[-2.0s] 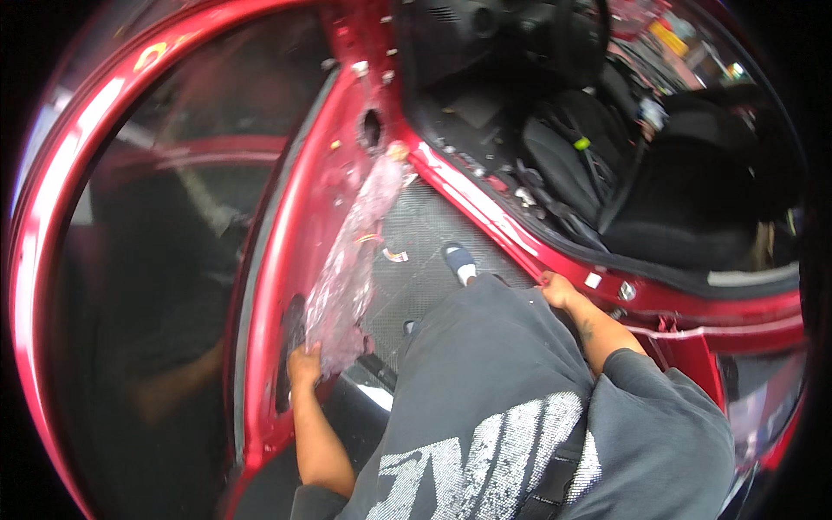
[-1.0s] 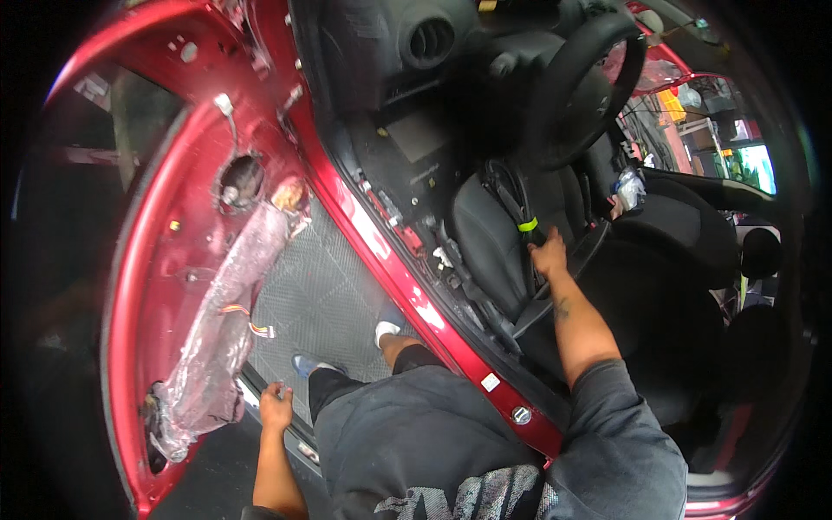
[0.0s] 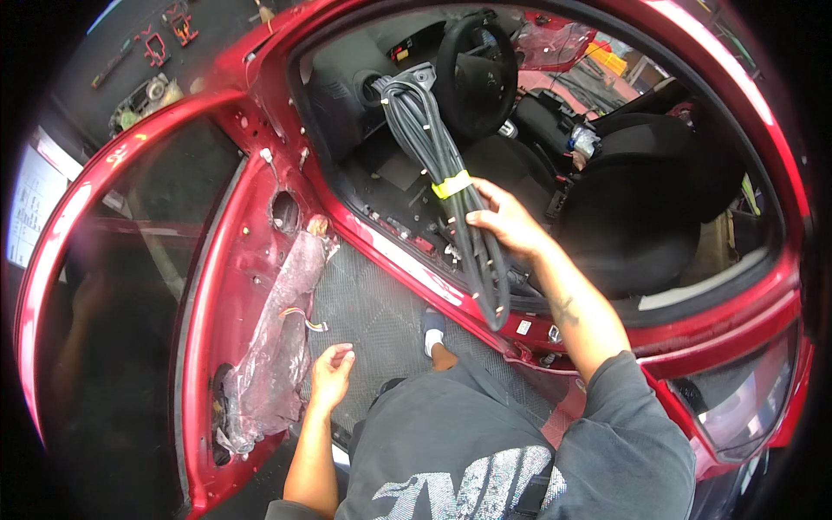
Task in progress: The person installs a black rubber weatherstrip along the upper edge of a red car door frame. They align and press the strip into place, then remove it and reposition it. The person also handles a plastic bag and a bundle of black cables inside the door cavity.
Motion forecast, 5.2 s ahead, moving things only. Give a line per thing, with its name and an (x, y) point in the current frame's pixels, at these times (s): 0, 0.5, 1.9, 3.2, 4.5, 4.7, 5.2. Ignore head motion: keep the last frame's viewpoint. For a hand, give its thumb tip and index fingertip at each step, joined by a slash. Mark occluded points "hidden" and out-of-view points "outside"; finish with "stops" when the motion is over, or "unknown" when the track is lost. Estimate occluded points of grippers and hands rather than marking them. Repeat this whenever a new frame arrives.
black rubber weatherstrip: (449, 188) (461, 303) (643, 470) (620, 518) outside outside outside
neon yellow tape strip: (451, 185) (464, 289) (631, 452) (584, 497) (563, 484) outside (446, 507)
left hand: (352, 353)/(350, 346) (397, 320)/(393, 288) (629, 456)/(636, 441) (580, 517)/(583, 514) (555, 512)/(546, 505) outside outside/(522, 516)
right hand: (471, 220)/(460, 186) (465, 348)/(464, 282) (616, 504)/(641, 450) (617, 498)/(626, 487) outside (626, 510)/(618, 495) (642, 517)/(635, 493)

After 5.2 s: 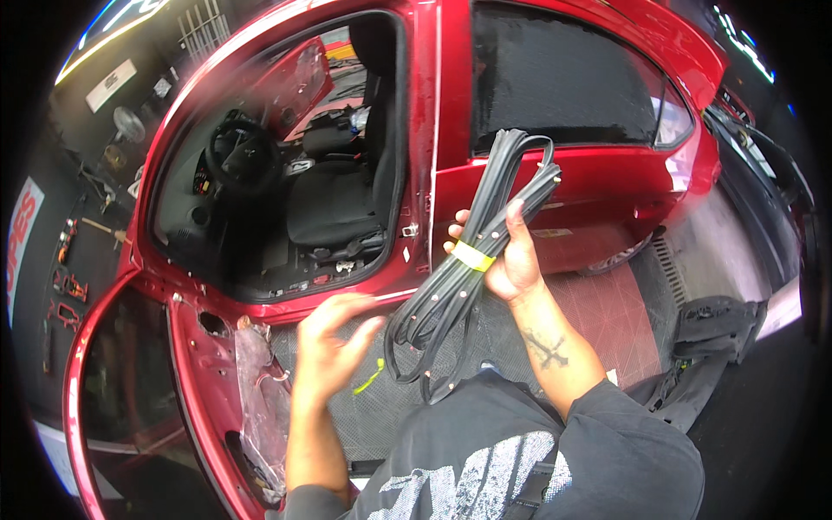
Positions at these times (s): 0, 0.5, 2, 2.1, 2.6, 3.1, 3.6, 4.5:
black rubber weatherstrip: (468, 264) (429, 254) (433, 265) (436, 262) (489, 259) (463, 248) (349, 293) (356, 371)
neon yellow tape strip: (473, 256) (419, 271) (436, 311) (437, 313) (278, 363) (309, 341) hidden hidden
left hand: (375, 323)/(367, 301) (417, 278)/(414, 256) (445, 340)/(445, 335) (443, 345)/(444, 341) (313, 386)/(308, 377) (401, 297)/(388, 283) (183, 264)/(185, 238) (185, 314)/(192, 318)
right hand: (519, 203)/(472, 202) (438, 215)/(436, 200) (437, 224)/(474, 211) (444, 220)/(478, 210) (572, 195)/(539, 177) (525, 195)/(462, 158) (497, 287)/(483, 259) (723, 307)/(718, 304)

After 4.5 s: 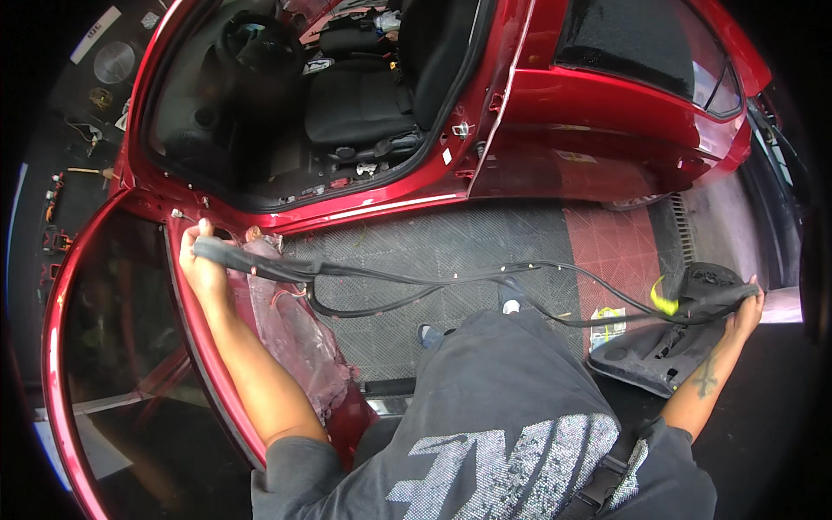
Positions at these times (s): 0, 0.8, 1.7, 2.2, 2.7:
black rubber weatherstrip: (455, 279) (571, 259) (774, 251) (764, 212) (757, 187)
left hand: (197, 221)/(205, 226) (500, 106)/(551, 128) unknown
right hand: (757, 277)/(751, 273) (688, 334)/(688, 334) (734, 253)/(743, 244) (772, 206)/(768, 200) (774, 185)/(771, 183)

